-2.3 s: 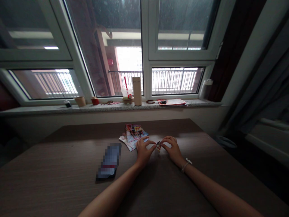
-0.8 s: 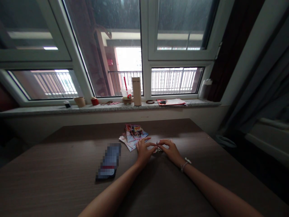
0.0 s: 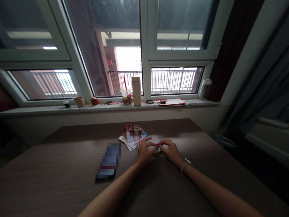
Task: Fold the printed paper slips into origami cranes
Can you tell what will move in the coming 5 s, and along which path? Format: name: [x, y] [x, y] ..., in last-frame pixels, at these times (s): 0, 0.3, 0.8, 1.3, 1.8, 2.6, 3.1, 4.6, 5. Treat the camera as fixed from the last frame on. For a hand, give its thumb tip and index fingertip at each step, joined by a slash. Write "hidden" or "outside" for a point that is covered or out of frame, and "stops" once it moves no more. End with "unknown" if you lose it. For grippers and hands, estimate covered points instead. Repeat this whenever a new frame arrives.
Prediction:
printed origami crane: [158, 148] [159, 150] [158, 149] [159, 149] [159, 150] [160, 151] [159, 154] [160, 154] [161, 154]

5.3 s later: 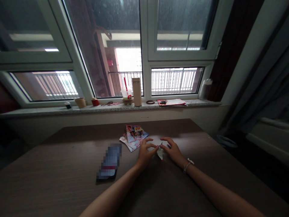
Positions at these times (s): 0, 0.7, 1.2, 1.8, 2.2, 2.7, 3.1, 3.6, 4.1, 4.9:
printed origami crane: [160, 153] [160, 153] [160, 155] [161, 154] [163, 155] [161, 154] [160, 155] [161, 154] [160, 153] [156, 147]
left hand: [158, 147]/[157, 148] [156, 147]/[157, 147] [156, 147]/[157, 148] [157, 146]/[157, 147] [158, 148]/[158, 148] [157, 147]/[157, 147] [156, 148]/[156, 147] [157, 147]/[157, 147] [155, 146]/[155, 147] [150, 143]/[151, 141]
right hand: [161, 145]/[160, 140] [160, 146]/[159, 146] [159, 147]/[159, 148] [159, 146]/[160, 147] [160, 147]/[161, 148] [159, 146]/[159, 148] [158, 147]/[158, 147] [159, 147]/[158, 148] [158, 147]/[159, 144] [161, 147]/[162, 149]

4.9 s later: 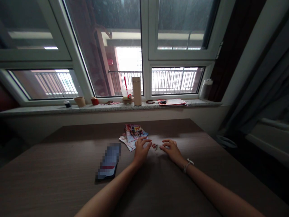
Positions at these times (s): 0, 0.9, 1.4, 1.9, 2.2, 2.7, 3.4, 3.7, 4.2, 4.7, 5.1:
left hand: [150, 143]/[151, 141] [156, 150]/[154, 151] [156, 148]/[154, 151] [156, 150]/[154, 144] [154, 147]/[153, 148] [154, 151]/[153, 143] [153, 148]/[152, 144] [154, 148]/[153, 150] [154, 149]/[153, 149] [153, 147]/[153, 146] [153, 148]/[153, 146]

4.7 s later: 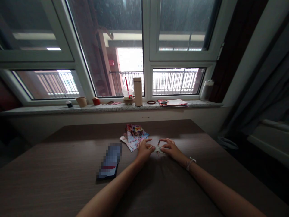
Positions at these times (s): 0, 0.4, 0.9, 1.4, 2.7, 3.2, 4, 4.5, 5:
printed origami crane: [158, 149] [159, 150] [157, 150] [159, 150] [173, 139] stops
left hand: [154, 148]/[154, 146] [154, 149]/[153, 146] [152, 148]/[151, 143] [153, 148]/[152, 147] [155, 153]/[156, 148] [154, 152]/[156, 148] [152, 150]/[153, 148] [143, 143]/[142, 137] [143, 143]/[142, 140]
right hand: [160, 150]/[161, 152] [161, 151]/[162, 153] [161, 151]/[161, 149] [161, 153]/[161, 150] [174, 141]/[174, 142] [174, 141]/[176, 141] [161, 151]/[158, 152] stops

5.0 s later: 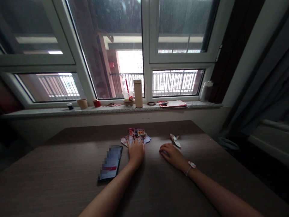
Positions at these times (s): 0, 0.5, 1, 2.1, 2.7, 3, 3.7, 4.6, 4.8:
colorful printed paper slip: [137, 134] [138, 135] [139, 137] [158, 151] stops
left hand: [143, 144]/[143, 141] [137, 143]/[139, 142] [141, 143]/[142, 144] [155, 157]/[157, 151] [159, 159]/[158, 149] [158, 158]/[156, 148] [156, 158]/[158, 150] [157, 160]/[156, 151] [157, 160]/[157, 153]
right hand: [162, 153]/[159, 153] [162, 153]/[159, 153] [162, 153]/[159, 153] [167, 152]/[160, 151] [163, 154]/[157, 147] [163, 154]/[160, 145] [163, 155]/[157, 149] [162, 159]/[159, 151] [163, 164]/[159, 152]

